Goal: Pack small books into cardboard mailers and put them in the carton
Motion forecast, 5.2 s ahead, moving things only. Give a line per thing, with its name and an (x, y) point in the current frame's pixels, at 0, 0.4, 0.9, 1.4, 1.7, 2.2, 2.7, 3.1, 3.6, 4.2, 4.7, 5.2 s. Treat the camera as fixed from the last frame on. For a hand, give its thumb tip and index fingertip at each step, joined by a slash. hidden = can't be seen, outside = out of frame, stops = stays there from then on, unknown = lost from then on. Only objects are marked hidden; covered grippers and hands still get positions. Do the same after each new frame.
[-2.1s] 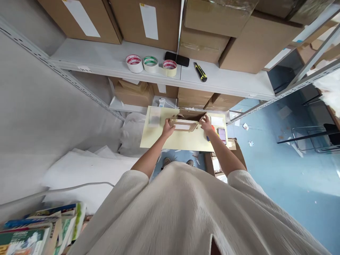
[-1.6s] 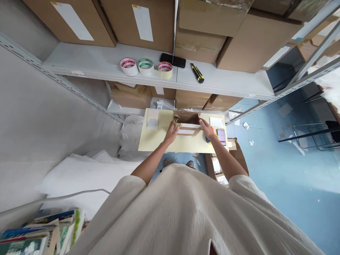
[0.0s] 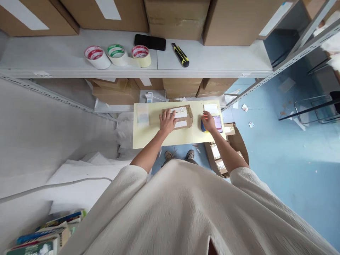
small cardboard mailer box: (179, 117) (178, 117) (171, 112) (175, 115) (179, 118) (179, 118) (181, 117) (179, 120) (177, 124) stops
blue and orange tape dispenser: (205, 125) (205, 125) (205, 125) (205, 125) (205, 125) (205, 123) (208, 115) (191, 107) (190, 111) (189, 110) (182, 112) (180, 112)
left hand: (179, 119)/(177, 112) (176, 116)/(174, 111) (171, 112)/(167, 107) (175, 119)/(173, 113) (178, 122)/(178, 114) (178, 123)/(176, 114) (179, 121)/(177, 113) (178, 123)/(178, 115) (173, 108)/(173, 106) (178, 109)/(175, 105) unknown
right hand: (200, 116)/(200, 112) (193, 120)/(193, 115) (179, 113)/(183, 103) (183, 119)/(184, 110) (192, 123)/(192, 118) (202, 128)/(204, 125) (211, 116)/(211, 114) (190, 116)/(194, 107) (192, 119)/(194, 111) (191, 119)/(193, 111) (189, 119)/(187, 112) (187, 119)/(183, 112)

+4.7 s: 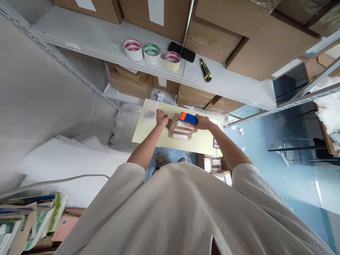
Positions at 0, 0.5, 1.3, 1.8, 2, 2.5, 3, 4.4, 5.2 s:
blue and orange tape dispenser: (189, 119) (185, 118) (184, 119) (184, 119) (184, 120) (186, 121) (218, 126) (207, 127) (207, 130)
right hand: (195, 128)/(195, 121) (193, 127)/(191, 120) (192, 125)/(191, 120) (193, 126)/(191, 120) (192, 127)/(191, 121) (193, 129)/(191, 122) (222, 134)/(221, 127) (209, 134)/(207, 127) (206, 134)/(208, 133)

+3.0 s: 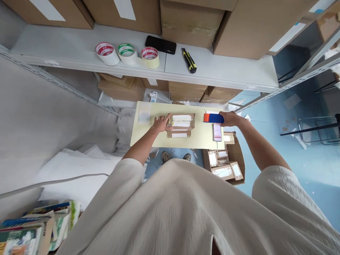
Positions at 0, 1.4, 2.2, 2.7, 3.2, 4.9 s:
small cardboard mailer box: (180, 125) (182, 125) (181, 126) (182, 126) (182, 124) (178, 116)
blue and orange tape dispenser: (214, 118) (202, 122) (203, 124) (208, 129) stops
left hand: (172, 129)/(170, 114) (180, 129)/(173, 114) (179, 131)/(172, 114) (179, 131)/(171, 114) (178, 123)/(170, 111) (169, 120)/(160, 111)
right hand: (219, 126)/(217, 119) (206, 128)/(203, 120) (204, 128)/(206, 126) (197, 123)/(197, 124) (191, 119)/(194, 117) (191, 120)/(195, 117)

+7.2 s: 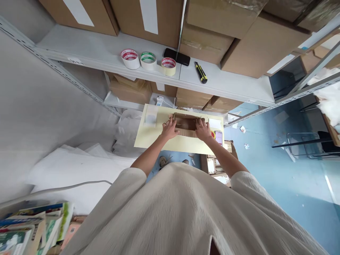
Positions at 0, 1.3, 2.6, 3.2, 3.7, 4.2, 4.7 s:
small book in white wrapping: (151, 116) (150, 115) (187, 107) (187, 121) (187, 121) (187, 121) hidden
left hand: (179, 131)/(176, 121) (148, 121)/(145, 117) (178, 112)/(178, 109) (172, 113)/(174, 108) (175, 118)/(176, 115) (182, 128)/(179, 119) (177, 119)/(176, 109)
right hand: (195, 131)/(195, 122) (192, 133)/(194, 115) (192, 132)/(195, 114) (193, 130)/(201, 114) (193, 126)/(199, 113) (195, 128)/(194, 117) (197, 122)/(198, 110)

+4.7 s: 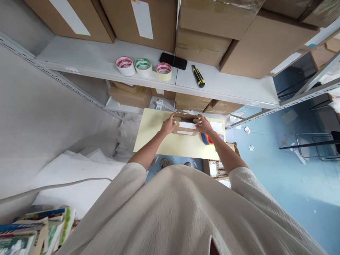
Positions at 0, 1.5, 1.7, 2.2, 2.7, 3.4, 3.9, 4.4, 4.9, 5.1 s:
small cardboard mailer box: (186, 124) (184, 126) (183, 126) (184, 129) (184, 132) stops
blue and orange tape dispenser: (207, 138) (206, 136) (207, 137) (209, 132) (197, 127) (197, 128) (195, 129) (190, 129) (187, 128) (186, 128)
left hand: (176, 124)/(175, 114) (183, 130)/(181, 122) (181, 130)/(181, 123) (181, 133)/(181, 124) (182, 136)/(183, 128) (189, 127)/(189, 122) (184, 126)/(181, 121) (174, 125)/(169, 120) (166, 128)/(161, 123) (166, 128)/(162, 125)
right hand: (197, 126)/(197, 114) (205, 135)/(205, 134) (204, 139)/(204, 139) (212, 133)/(211, 135) (196, 135)/(201, 128) (196, 136)/(200, 129) (198, 138)/(199, 130) (196, 138)/(196, 131) (195, 136)/(194, 130) (194, 135)/(193, 129)

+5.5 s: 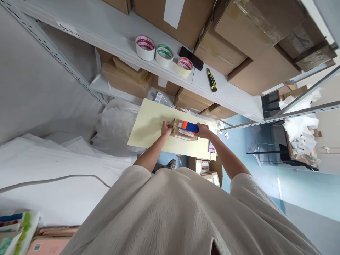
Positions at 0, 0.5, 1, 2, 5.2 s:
blue and orange tape dispenser: (190, 127) (191, 128) (191, 128) (210, 138) (201, 142)
left hand: (172, 127)/(169, 123) (176, 127)/(178, 118) (178, 132)/(180, 119) (177, 134)/(179, 120) (184, 138)/(185, 133)
right hand: (196, 135)/(196, 129) (197, 136)/(196, 130) (196, 137)/(195, 129) (217, 145)/(214, 139) (197, 144)/(201, 143)

